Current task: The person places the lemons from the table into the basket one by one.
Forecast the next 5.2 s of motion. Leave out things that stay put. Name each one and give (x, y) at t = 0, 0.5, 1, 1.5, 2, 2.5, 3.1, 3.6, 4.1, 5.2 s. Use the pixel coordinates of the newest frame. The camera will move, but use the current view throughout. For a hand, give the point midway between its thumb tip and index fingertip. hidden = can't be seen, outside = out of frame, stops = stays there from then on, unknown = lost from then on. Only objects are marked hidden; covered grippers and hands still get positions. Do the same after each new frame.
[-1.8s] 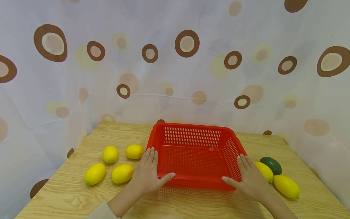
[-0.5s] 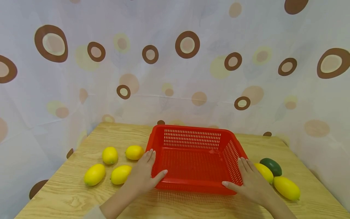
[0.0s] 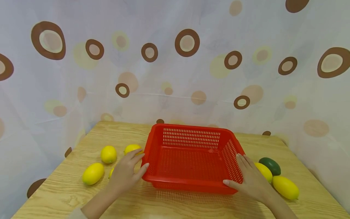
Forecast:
yellow lemon: (118, 173) (118, 173) (122, 172) (122, 172) (122, 172) (122, 169) (124, 161) (127, 154) (130, 148) (141, 146)
left hand: (152, 157) (137, 164) (133, 169) (131, 170) (131, 170) (131, 167) (132, 159) (134, 153) (137, 147) (149, 145)

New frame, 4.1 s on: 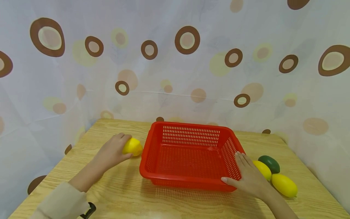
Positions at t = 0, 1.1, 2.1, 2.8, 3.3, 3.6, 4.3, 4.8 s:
yellow lemon: (130, 146) (141, 143) (157, 142) (164, 148) (167, 157) (168, 161) (165, 168) (165, 168)
left hand: (137, 145) (149, 143) (164, 142) (171, 148) (173, 156) (173, 160) (175, 154) (173, 145)

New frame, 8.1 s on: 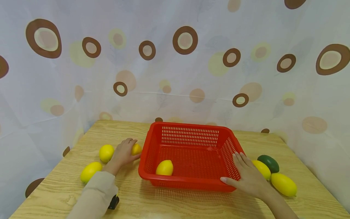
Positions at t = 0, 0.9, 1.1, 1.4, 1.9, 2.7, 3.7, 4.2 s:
yellow lemon: (133, 150) (133, 149) (133, 149) (133, 149) (132, 148) (133, 144) (133, 138) (134, 136)
left hand: (144, 146) (144, 147) (144, 147) (143, 148) (143, 146) (144, 141) (143, 137) (144, 134)

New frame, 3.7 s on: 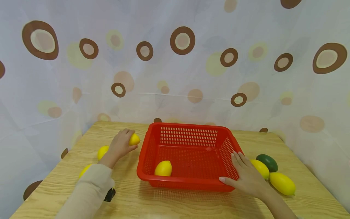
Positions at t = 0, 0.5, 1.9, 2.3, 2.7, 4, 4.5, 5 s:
yellow lemon: (131, 139) (132, 137) (136, 131) (136, 131) (139, 130) (149, 132) (152, 134) (156, 135)
left hand: (141, 137) (142, 135) (146, 131) (147, 130) (148, 130) (159, 131) (162, 132) (166, 134)

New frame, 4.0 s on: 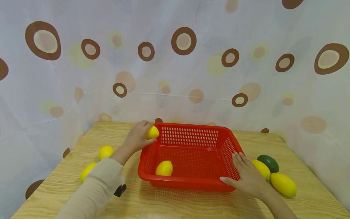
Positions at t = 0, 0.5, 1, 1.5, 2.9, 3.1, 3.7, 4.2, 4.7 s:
yellow lemon: (150, 132) (153, 134) (158, 136) (161, 140) (165, 149) (165, 151) (167, 152) (170, 152) (179, 156)
left hand: (160, 131) (163, 133) (167, 134) (170, 138) (174, 149) (174, 149) (175, 150) (175, 150) (173, 146)

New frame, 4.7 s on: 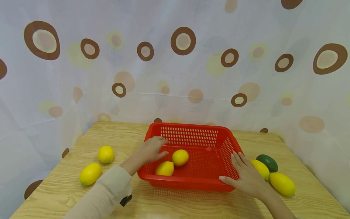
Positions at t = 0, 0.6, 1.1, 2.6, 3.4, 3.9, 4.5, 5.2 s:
left hand: (172, 146) (165, 138) (160, 136) (143, 137) (134, 142) (128, 146) (123, 149) (120, 150)

